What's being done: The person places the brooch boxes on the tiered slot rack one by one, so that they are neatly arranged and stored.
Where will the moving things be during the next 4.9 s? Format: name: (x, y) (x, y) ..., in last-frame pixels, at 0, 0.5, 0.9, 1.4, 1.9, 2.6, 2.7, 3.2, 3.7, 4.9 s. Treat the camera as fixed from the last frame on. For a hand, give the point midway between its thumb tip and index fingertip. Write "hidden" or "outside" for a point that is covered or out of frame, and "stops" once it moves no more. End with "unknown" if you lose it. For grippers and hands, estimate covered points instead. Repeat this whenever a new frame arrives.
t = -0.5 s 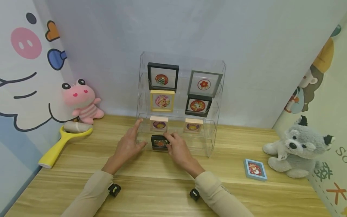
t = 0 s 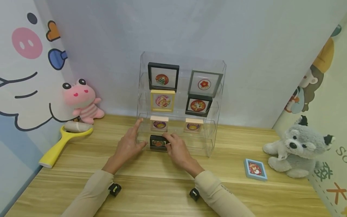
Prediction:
light blue brooch box: (255, 169) (255, 169) (255, 169) (255, 169) (255, 169) (255, 168) (255, 168) (254, 166) (253, 165) (248, 154)
right hand: (163, 138) (179, 138) (203, 141) (226, 146) (239, 155) (246, 163) (246, 163) (245, 161) (244, 161) (245, 147)

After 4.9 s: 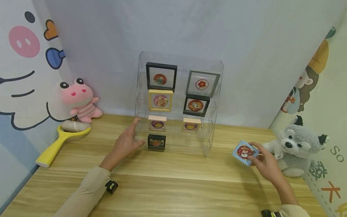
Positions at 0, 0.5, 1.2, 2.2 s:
light blue brooch box: (245, 153) (226, 142) (195, 136) hidden
right hand: (242, 147) (225, 138) (195, 132) unknown

